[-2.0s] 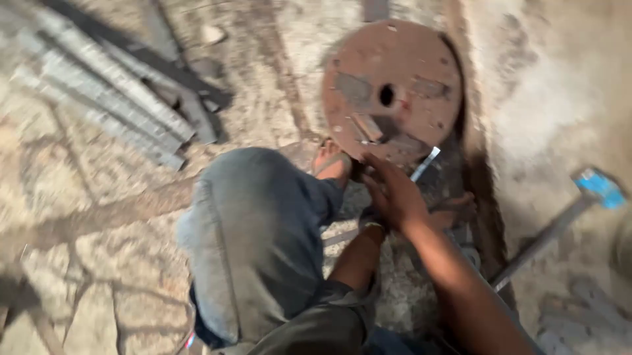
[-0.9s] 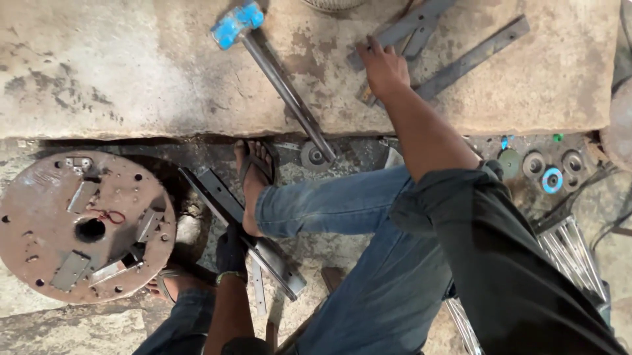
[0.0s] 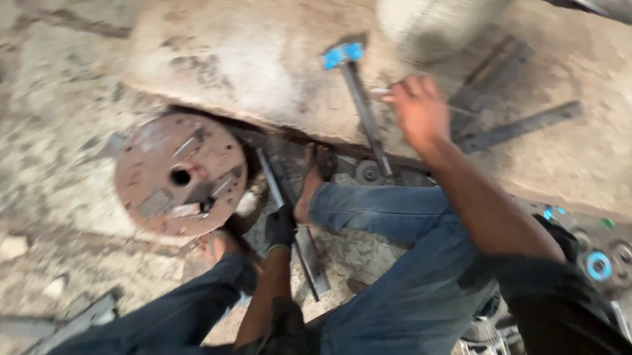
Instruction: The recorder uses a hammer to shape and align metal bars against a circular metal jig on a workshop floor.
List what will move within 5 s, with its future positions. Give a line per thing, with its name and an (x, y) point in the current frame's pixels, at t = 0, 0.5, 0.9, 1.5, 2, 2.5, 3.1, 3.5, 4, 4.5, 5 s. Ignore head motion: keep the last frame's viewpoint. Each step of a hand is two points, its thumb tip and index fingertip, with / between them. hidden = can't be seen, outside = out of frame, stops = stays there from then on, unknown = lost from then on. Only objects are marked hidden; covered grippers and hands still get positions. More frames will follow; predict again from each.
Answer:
flat steel bar with holes: (420, 101) (310, 170) (338, 171) (360, 135) (364, 118) (368, 180) (350, 180) (354, 181) (355, 183) (360, 180) (359, 179)
long narrow steel straightedge bar: (288, 225) (281, 196) (284, 188) (255, 150) (261, 180) (290, 166) (324, 161) (330, 162) (332, 167) stops
left hand: (285, 205)/(291, 217) (271, 181)/(277, 187) (276, 172)/(283, 177) (246, 143)/(263, 146) (229, 157)/(263, 156) (274, 147)/(287, 150) (316, 143)/(324, 140) (326, 147)/(331, 142) stops
right hand: (390, 110)/(394, 102) (362, 137)/(380, 131) (364, 146)/(376, 139) (389, 118)/(403, 106) (359, 114)/(360, 109) (374, 156)/(374, 167) (346, 160)/(342, 152) (347, 152)/(345, 150) stops

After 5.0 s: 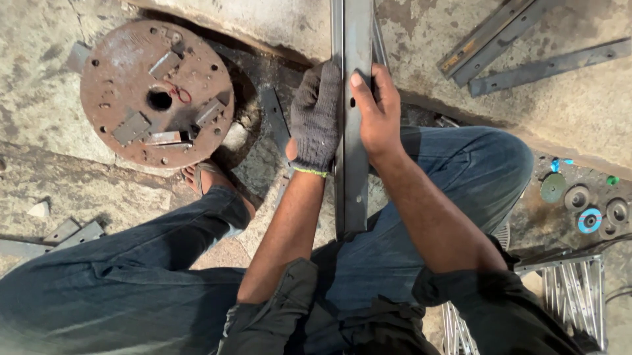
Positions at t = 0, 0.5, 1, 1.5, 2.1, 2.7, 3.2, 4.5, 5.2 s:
flat steel bar with holes: (357, 91) (358, 96) (356, 92) (358, 94) (360, 97) (381, 79) (361, 96) (341, 85) (341, 88)
long narrow steel straightedge bar: (340, 99) (339, 102) (337, 97) (340, 98) (341, 101) (314, 82) (309, 88) (325, 94) (326, 98)
left hand: (333, 77)/(338, 68) (335, 83)/(336, 67) (330, 76)/(336, 69) (334, 83)/(338, 68) (339, 94)/(342, 71) (301, 64)/(314, 54) (296, 64)/(306, 57) (317, 74)/(321, 67) (317, 78)/(321, 71)
right hand: (354, 80)/(351, 79) (353, 80)/(351, 81) (352, 80)/(351, 79) (355, 80)/(352, 79) (355, 86)/(354, 85) (389, 78)/(369, 76) (363, 85)/(362, 80) (339, 91)/(344, 67) (341, 92)/(345, 70)

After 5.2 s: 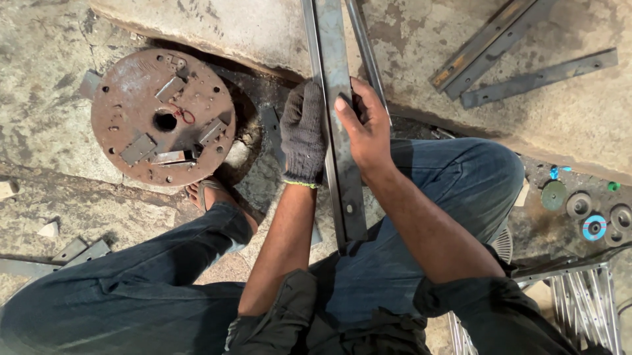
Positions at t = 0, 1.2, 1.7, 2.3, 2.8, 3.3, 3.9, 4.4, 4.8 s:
flat steel bar with holes: (339, 99) (336, 101) (333, 104) (332, 107) (324, 109) (331, 107) (342, 99) (349, 98) (352, 95)
long narrow steel straightedge bar: (324, 108) (321, 111) (319, 114) (319, 117) (311, 117) (316, 116) (327, 118) (333, 121) (336, 117)
left hand: (315, 90)/(319, 83) (311, 90)/(317, 84) (308, 91)/(317, 85) (310, 92)/(318, 89) (299, 90)/(308, 86) (305, 89)/(313, 86) (321, 96)/(327, 91) (329, 104)/(337, 93) (335, 103)/(333, 93)
right hand: (338, 102)/(341, 81) (336, 105)/(339, 79) (332, 111)/(335, 82) (331, 112)/(334, 83) (324, 116)/(327, 86) (330, 114)/(334, 86) (341, 103)/(347, 75) (349, 99)/(354, 70) (351, 95)/(361, 69)

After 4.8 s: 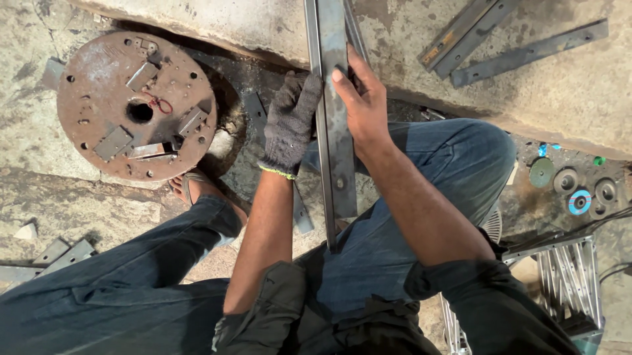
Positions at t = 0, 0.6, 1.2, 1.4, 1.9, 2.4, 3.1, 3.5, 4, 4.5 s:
flat steel bar with holes: (336, 77) (325, 83) (311, 89) (310, 89) (314, 90) (312, 92) (301, 98) (291, 114) (213, 93) (187, 106)
long narrow steel straightedge bar: (320, 101) (311, 103) (296, 101) (295, 100) (300, 100) (298, 102) (281, 112) (272, 169) hidden hidden
left hand: (317, 85)/(316, 76) (304, 81)/(308, 73) (284, 73)/(292, 66) (284, 73)/(292, 65) (287, 74)/(296, 67) (287, 79)/(293, 66) (271, 91)/(278, 83) (268, 151)/(265, 157) (243, 142)/(251, 139) (242, 142)/(234, 146)
right hand: (335, 76)/(344, 48) (325, 82)/(330, 53) (311, 96)/(316, 65) (311, 97)/(315, 65) (313, 93)/(314, 61) (311, 93)/(315, 62) (301, 105)/(302, 76) (287, 120)/(288, 93) (217, 108)/(209, 85) (254, 83)/(247, 63)

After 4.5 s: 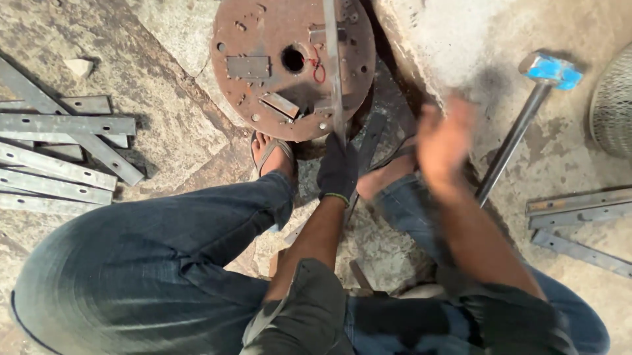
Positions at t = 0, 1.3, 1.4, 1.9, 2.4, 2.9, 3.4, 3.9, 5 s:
blue-headed sledgehammer: (525, 118) (399, 108) (359, 112) (448, 104) (394, 143) (449, 131) (372, 106) (472, 111) (374, 118)
flat steel bar with holes: (334, 64) (334, 60) (337, 53) (342, 55) (325, 49) (331, 46) (341, 46) (333, 51) (330, 40)
left hand: (352, 144)/(335, 134) (350, 125)/(341, 133) (352, 128)/(343, 135) (357, 136)/(349, 144) (344, 118)/(343, 118) (347, 119)/(342, 127) (356, 114)/(350, 125) (347, 135)/(343, 144) (344, 115)/(341, 121)
right hand: (424, 115)/(440, 96) (389, 160)/(392, 163) (373, 157)/(380, 163) (394, 177)/(390, 177) (381, 182)/(378, 193) (404, 192)/(402, 191) (379, 153)/(397, 150) (401, 185)/(405, 179) (367, 169)/(380, 168)

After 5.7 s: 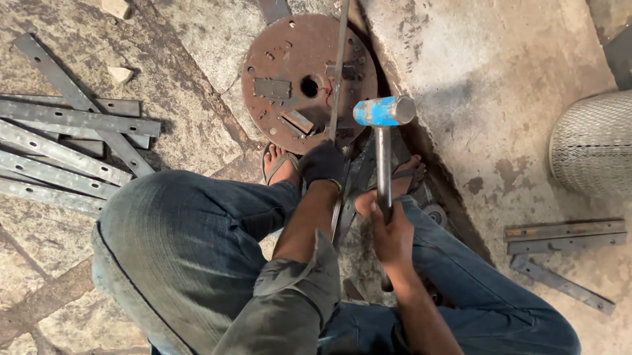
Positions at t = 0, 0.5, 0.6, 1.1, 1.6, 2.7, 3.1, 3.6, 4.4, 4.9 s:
blue-headed sledgehammer: (383, 163) (393, 118) (365, 120) (417, 112) (371, 124) (396, 122) (419, 109) (365, 138) (401, 145) (479, 163)
flat steel bar with holes: (339, 74) (337, 72) (333, 74) (333, 67) (323, 50) (320, 62) (327, 51) (326, 63) (323, 80) (328, 63)
left hand: (344, 131)/(339, 136) (341, 130)/(337, 135) (341, 131)/(337, 136) (338, 140)/(333, 145) (337, 144)/(330, 147) (304, 178)/(300, 181) (328, 151)/(324, 156) (333, 142)/(330, 148) (331, 144)/(325, 151) (335, 135)/(328, 132)
right hand: (374, 206)/(379, 211) (373, 169)/(385, 173) (365, 162)/(377, 166) (378, 165)/(391, 158) (360, 173)/(367, 169) (380, 166)/(382, 171) (381, 153)/(390, 156) (357, 174)/(368, 177) (387, 173)/(393, 181) (460, 177)/(457, 187)

